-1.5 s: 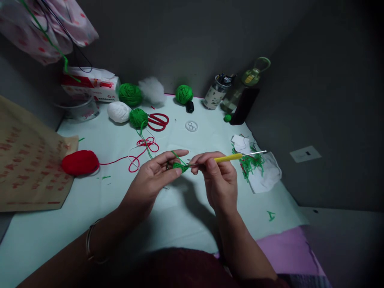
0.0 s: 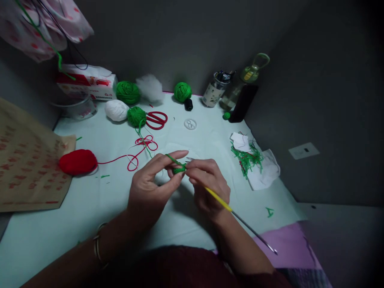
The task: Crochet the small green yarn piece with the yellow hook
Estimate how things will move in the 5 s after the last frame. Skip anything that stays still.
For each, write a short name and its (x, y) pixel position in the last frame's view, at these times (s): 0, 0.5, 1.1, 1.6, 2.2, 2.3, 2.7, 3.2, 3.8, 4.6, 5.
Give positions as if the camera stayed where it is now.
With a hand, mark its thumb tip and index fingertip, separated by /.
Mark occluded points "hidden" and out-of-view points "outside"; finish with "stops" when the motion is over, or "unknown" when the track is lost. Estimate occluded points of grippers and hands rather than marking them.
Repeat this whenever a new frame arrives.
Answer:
yellow crochet hook: (220, 200) (218, 195) (226, 165) (230, 166) (220, 160) (220, 159) (226, 160) (228, 179) (226, 183) (201, 198) (223, 160)
left hand: (184, 170)/(185, 151) (185, 165)/(184, 147) (185, 166)/(186, 145) (182, 161)/(185, 148) (185, 166)/(187, 150) (185, 166)/(187, 150) (182, 165)/(184, 150) (181, 164)/(181, 148) (182, 165)/(181, 146) (183, 163)/(185, 149) (185, 163)/(186, 148)
right hand: (193, 177)/(183, 173) (190, 174)/(183, 167) (204, 161)/(196, 162) (201, 162)/(194, 160) (200, 158)/(193, 158) (201, 157)/(194, 158) (205, 160)/(195, 163) (200, 171)/(190, 169) (195, 175)/(185, 169) (188, 172)/(180, 165) (200, 158)/(193, 157)

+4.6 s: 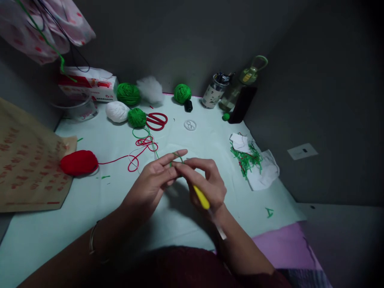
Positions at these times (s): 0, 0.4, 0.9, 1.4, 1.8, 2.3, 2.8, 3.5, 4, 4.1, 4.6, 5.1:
yellow crochet hook: (202, 198) (223, 161) (225, 172) (221, 163) (228, 158) (223, 165) (226, 169) (228, 173) (228, 165) (221, 166) (217, 167) (227, 163)
left hand: (184, 163)/(186, 150) (185, 163)/(187, 149) (182, 167)/(183, 150) (185, 165)/(187, 148) (184, 166)/(185, 149) (186, 166)/(184, 145) (185, 166)/(176, 137) (183, 166)/(175, 138) (185, 166)/(185, 146) (186, 166)/(183, 145) (186, 165)/(186, 148) (183, 166)/(183, 149)
right hand: (189, 173)/(181, 165) (200, 158)/(194, 157) (199, 169)/(189, 166) (201, 162)/(192, 162) (207, 160)/(198, 163) (199, 162)/(192, 160) (200, 164)/(192, 163) (201, 169)/(190, 167) (205, 163)/(195, 163) (198, 163)/(189, 162) (197, 163)/(190, 162) (204, 162)/(194, 162)

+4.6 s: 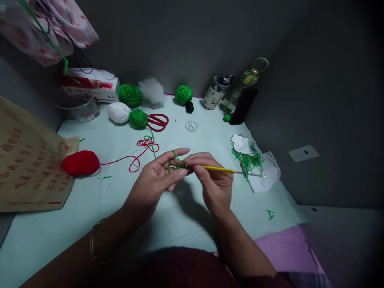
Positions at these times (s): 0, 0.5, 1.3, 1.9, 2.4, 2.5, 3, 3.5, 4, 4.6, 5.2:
yellow crochet hook: (219, 169) (229, 164) (225, 166) (229, 161) (228, 173) (208, 199) (227, 166) (226, 159) (206, 158) (206, 164) (204, 165)
left hand: (188, 166)/(188, 149) (185, 167)/(185, 150) (189, 168)/(188, 148) (187, 164)/(190, 152) (185, 167)/(185, 149) (187, 168)/(185, 148) (188, 167)/(187, 149) (189, 166)/(190, 157) (180, 158)/(180, 162) (183, 159)/(182, 165) (183, 159)/(182, 166)
right hand: (199, 164)/(192, 163) (206, 164)/(196, 163) (198, 165)/(190, 162) (205, 158)/(197, 158) (201, 170)/(190, 166) (192, 175)/(182, 170) (201, 165)/(191, 163) (210, 157)/(201, 159) (205, 147)/(203, 138) (242, 105)/(247, 103) (238, 117)/(252, 111)

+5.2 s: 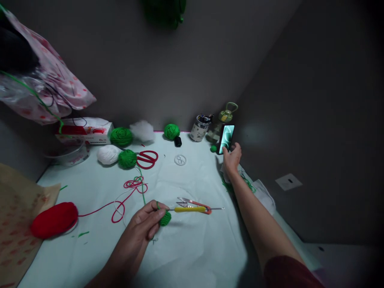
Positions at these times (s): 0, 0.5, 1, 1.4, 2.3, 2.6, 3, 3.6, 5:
yellow crochet hook: (190, 210) (191, 210) (190, 211) (190, 210) (185, 205) (188, 224) (197, 229) (200, 222) hidden
small green crochet piece: (165, 218) (166, 219) (166, 219) (165, 219) (157, 217) (158, 226) (164, 229) (173, 222) hidden
left hand: (168, 206)/(167, 212) (169, 207)/(168, 213) (169, 208)/(168, 213) (169, 207)/(168, 212) (159, 206)/(159, 204) (160, 211)/(160, 212) (167, 216)/(168, 202) (173, 224)/(176, 201) unknown
right hand: (223, 148)/(233, 143) (226, 145)/(235, 137) (225, 146)/(233, 136) (224, 146)/(231, 137) (180, 207)/(175, 181) (168, 225)/(156, 215) (172, 225)/(167, 224) (174, 220)/(176, 217) unknown

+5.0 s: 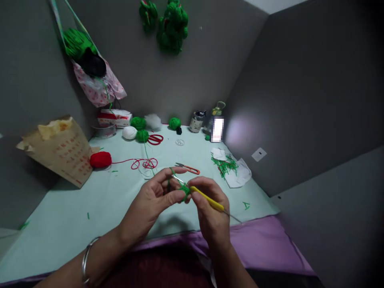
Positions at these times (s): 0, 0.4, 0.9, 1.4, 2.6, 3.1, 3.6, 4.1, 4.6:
yellow crochet hook: (208, 199) (202, 190) (204, 186) (207, 189) (204, 195) (208, 188) (207, 184) (212, 199) (195, 208)
small green crochet piece: (185, 190) (177, 192) (176, 192) (171, 192) (175, 192) (172, 188) (175, 193) stops
green yarn ball: (142, 136) (142, 136) (142, 136) (142, 136) (142, 136) (142, 136) (142, 136) (143, 140) (148, 144)
left hand: (187, 190)/(187, 172) (180, 192)/(179, 171) (178, 192)/(177, 172) (176, 193)/(175, 174) (177, 191)/(178, 174) (177, 187)/(179, 175) (177, 191)/(178, 177) (177, 189)/(179, 176) (176, 187)/(179, 176)
right hand: (193, 194)/(191, 186) (187, 189)/(183, 187) (194, 184)/(190, 185) (193, 187)/(186, 188) (190, 190)/(183, 189) (193, 187)/(185, 186) (199, 184)/(190, 186) (193, 194)/(184, 190) (184, 195)/(178, 188)

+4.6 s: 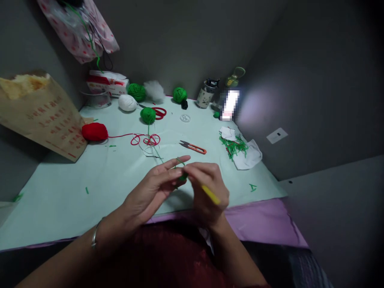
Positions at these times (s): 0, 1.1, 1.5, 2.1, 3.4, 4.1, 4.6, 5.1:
yellow crochet hook: (209, 193) (228, 186) (237, 180) (230, 173) (219, 193) (225, 172) (225, 163) (221, 199)
small green crochet piece: (182, 176) (180, 171) (182, 169) (178, 166) (181, 176) (178, 168) stops
right hand: (195, 176)/(188, 169) (203, 179)/(193, 174) (210, 173)/(200, 169) (204, 170)/(197, 168) (197, 180)/(187, 173) (204, 169)/(195, 167) (211, 162)/(201, 164) (194, 183)/(185, 177)

